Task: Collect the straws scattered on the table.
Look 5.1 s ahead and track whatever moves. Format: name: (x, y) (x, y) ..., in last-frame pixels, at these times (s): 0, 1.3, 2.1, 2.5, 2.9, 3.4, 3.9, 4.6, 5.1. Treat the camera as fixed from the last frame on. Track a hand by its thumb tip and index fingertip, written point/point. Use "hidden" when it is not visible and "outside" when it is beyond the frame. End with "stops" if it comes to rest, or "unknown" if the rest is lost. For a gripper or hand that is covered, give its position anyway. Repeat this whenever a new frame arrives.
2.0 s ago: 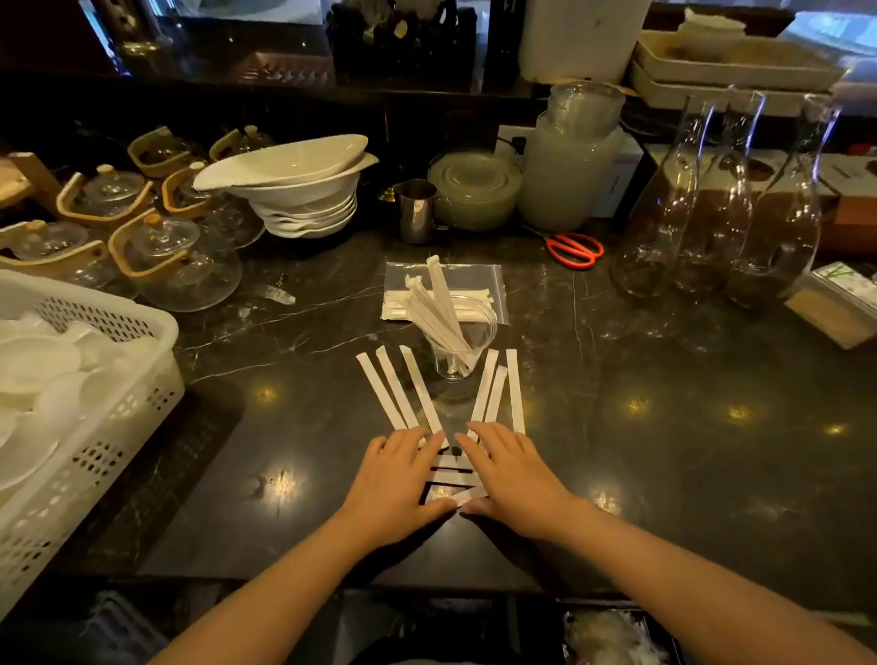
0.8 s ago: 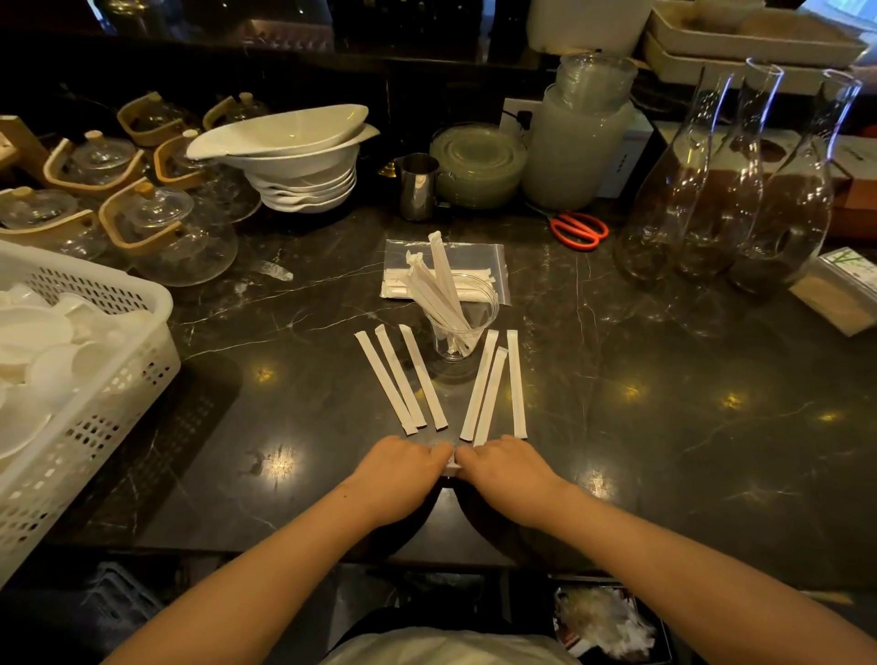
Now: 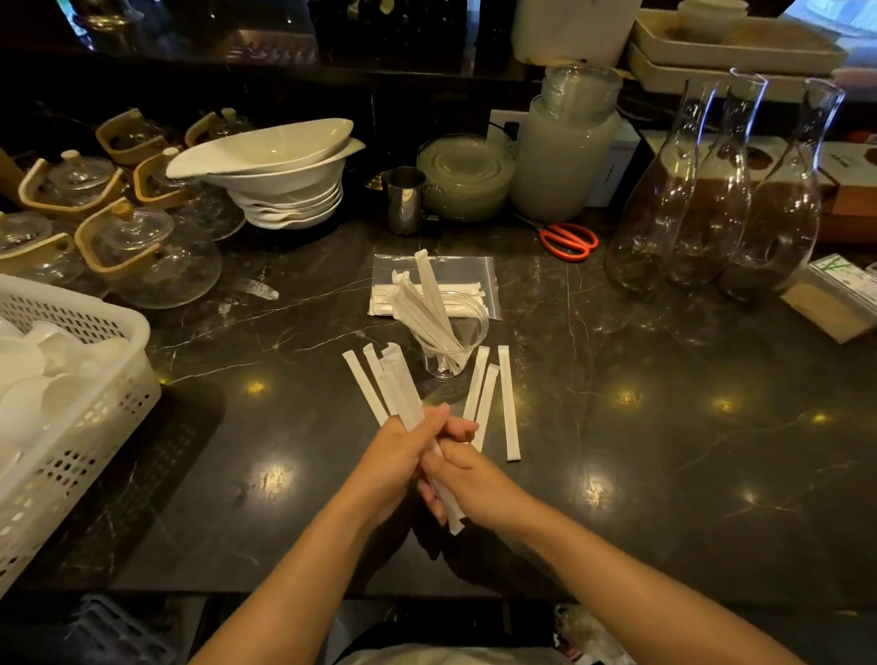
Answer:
bunch of paper-wrapped straws: (422, 436) (403, 412) (403, 417) (389, 424) (345, 422) (315, 425) (322, 419) (330, 412) (379, 394)
bunch of paper-wrapped straws: (491, 399) (512, 416) (493, 390) (395, 425) hidden hidden hidden hidden hidden
bunch of paper-wrapped straws: (374, 388) (374, 388) (374, 388) (374, 388) (374, 388) (385, 398) (396, 406) (387, 391) (385, 396)
left hand: (449, 402)/(471, 428) (416, 383)/(425, 411) (434, 382)/(443, 402) (406, 390)/(425, 390) (351, 381)/(376, 393) (320, 379)/(333, 407) (329, 373)/(337, 401) (355, 372)/(360, 389) (392, 360)/(393, 352)
right hand: (414, 442)/(412, 481) (507, 400)/(512, 388) (483, 372)/(485, 381) (390, 410)/(380, 404) (370, 393)/(380, 392) (365, 419)/(408, 379) (404, 403)/(405, 396) (386, 396)/(391, 401) (375, 395)/(378, 398)

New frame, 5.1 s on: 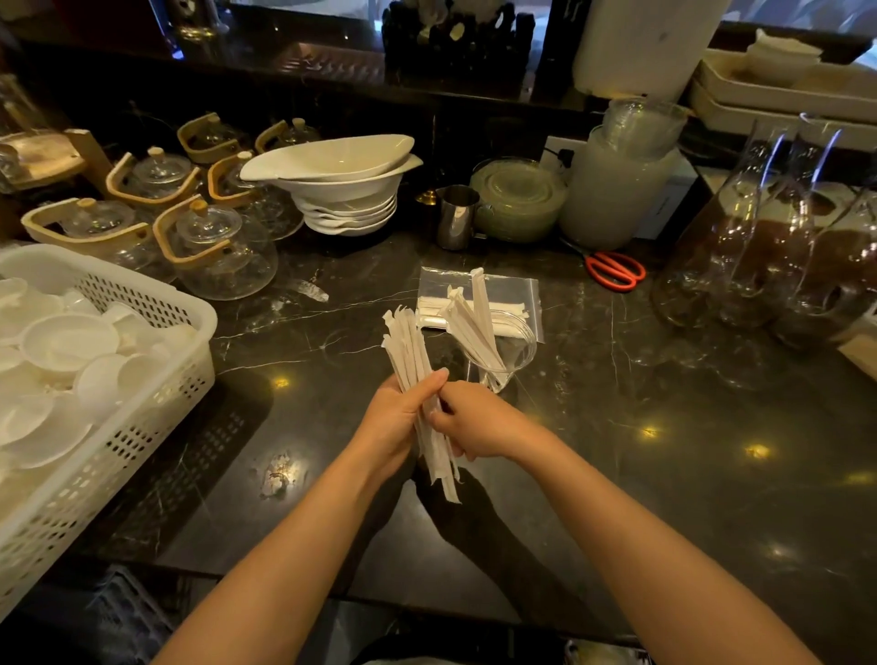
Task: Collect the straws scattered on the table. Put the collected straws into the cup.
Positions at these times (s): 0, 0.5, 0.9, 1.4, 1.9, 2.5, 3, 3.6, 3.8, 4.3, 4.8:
bunch of paper-wrapped straws: (426, 404) (489, 405) (506, 403) (503, 414) (525, 345) (529, 287) (522, 307) (513, 314) (513, 314) (504, 303) (504, 303)
left hand: (445, 373)/(442, 365) (493, 388)/(505, 380) (506, 401)/(521, 384) (499, 433)/(503, 405) (524, 375)/(528, 336) (525, 321)/(521, 300) (513, 301)/(509, 273) (502, 287)/(500, 282) (498, 288)/(495, 285) (500, 234)/(499, 205) (457, 275)/(438, 246)
right hand: (423, 405)/(423, 408) (466, 387)/(473, 353) (470, 384)/(475, 377) (460, 416)/(464, 389) (486, 318)/(481, 341) (493, 254)/(497, 266) (510, 256)/(499, 248) (519, 274)/(502, 262) (519, 277)/(504, 262) (513, 242)/(518, 217) (525, 251)/(539, 247)

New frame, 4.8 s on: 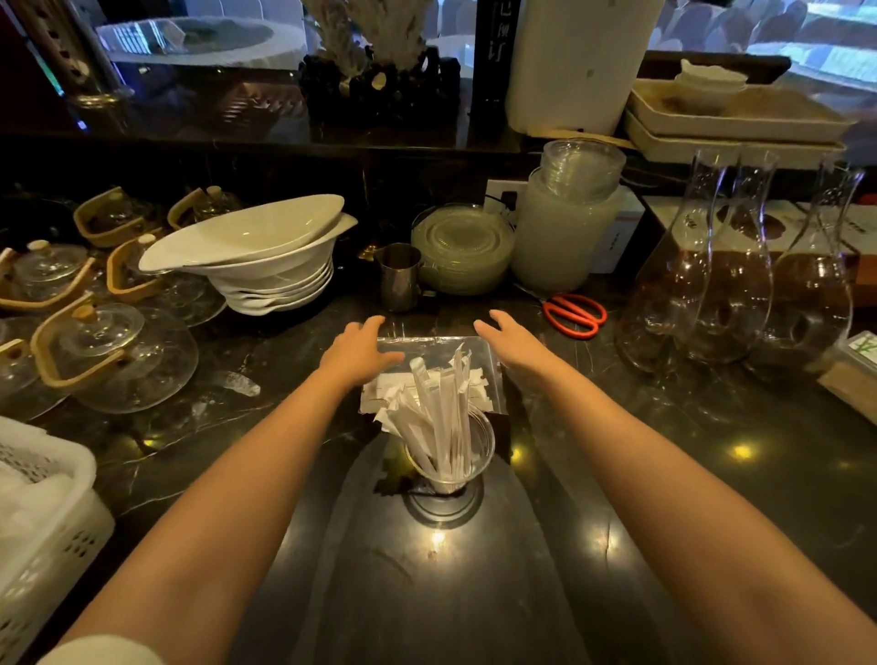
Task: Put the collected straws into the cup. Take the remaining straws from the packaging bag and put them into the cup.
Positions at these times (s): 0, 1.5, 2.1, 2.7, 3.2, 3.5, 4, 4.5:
clear plastic zip bag: (433, 374) (422, 276) (374, 421) (375, 525) (370, 551) (367, 562) (367, 556) (358, 559)
bundle of white wrapped straws: (426, 392) (420, 304) (381, 483) (372, 608) (352, 657) outside (347, 664) (339, 660)
left hand: (402, 352)/(379, 319) (351, 274)/(356, 292) (315, 467)/(318, 483) (346, 469)/(344, 515) (383, 487)/(391, 535) (369, 504)/(382, 556) (353, 511)/(365, 535) (356, 498)/(351, 531)
right hand: (473, 321)/(489, 308) (485, 289)/(483, 292) (398, 422)/(404, 405) (372, 497)/(390, 524) (336, 541)/(349, 539) (326, 552)/(358, 563) (321, 566)/(356, 564) (310, 549)/(358, 542)

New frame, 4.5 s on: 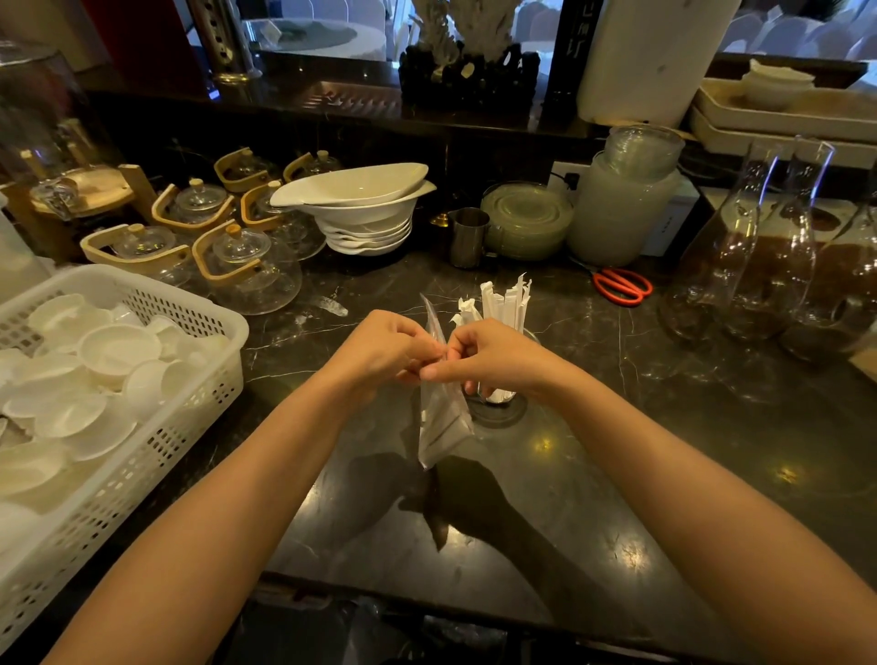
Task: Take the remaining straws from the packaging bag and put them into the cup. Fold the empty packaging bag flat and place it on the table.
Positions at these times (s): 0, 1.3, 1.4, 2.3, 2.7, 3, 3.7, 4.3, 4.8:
clear plastic zip bag: (443, 389) (432, 375) (435, 377) (441, 316) (447, 267) (495, 234) (532, 254) (537, 238) (525, 138)
bundle of white wrapped straws: (441, 411) (423, 387) (426, 389) (430, 334) (420, 280) (465, 238) (514, 251) (511, 329) (511, 329)
left hand: (444, 349)/(444, 360) (383, 328)/(376, 333) (389, 331)/(380, 334) (386, 317)/(398, 376) (439, 260)/(464, 264) (486, 241)/(486, 226) (544, 262)/(536, 227) (533, 248)/(539, 230) (502, 122)/(529, 117)
right hand: (414, 369)/(447, 369) (493, 355)/(513, 353) (496, 360)/(513, 348) (452, 249)/(434, 257) (478, 227)/(471, 203) (537, 252)/(540, 192) (524, 279)/(543, 245) (529, 271)/(550, 231) (565, 188)/(570, 182)

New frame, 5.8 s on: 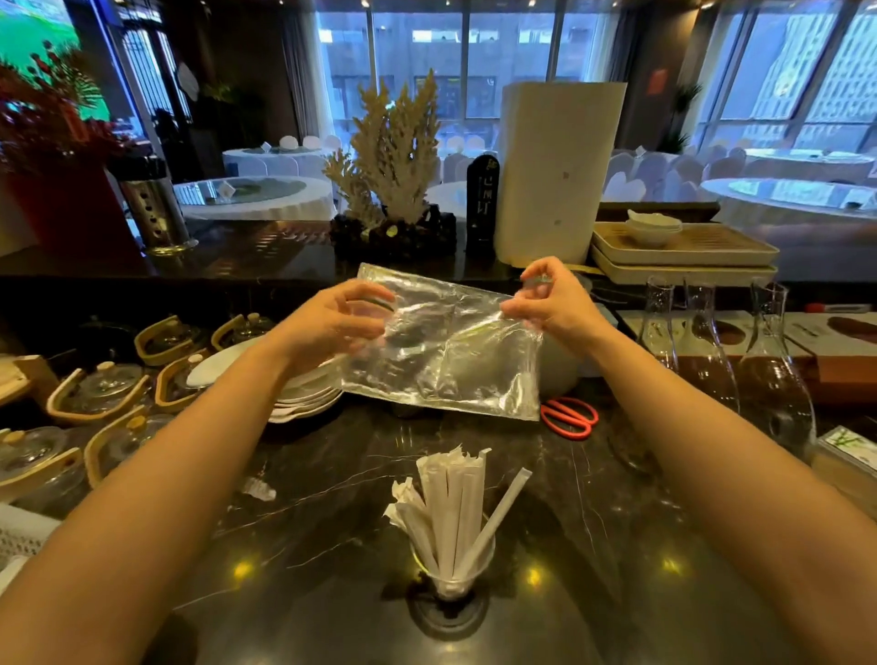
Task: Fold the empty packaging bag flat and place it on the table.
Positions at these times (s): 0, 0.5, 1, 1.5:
clear plastic zip bag: (440, 343) (427, 355) (443, 402) (439, 475)
left hand: (386, 333)/(397, 300) (387, 338)/(392, 299) (386, 406)/(388, 368) (383, 490)/(385, 443)
right hand: (499, 306)/(515, 280) (485, 348)/(483, 342) (497, 379)/(490, 352) (487, 479)/(480, 452)

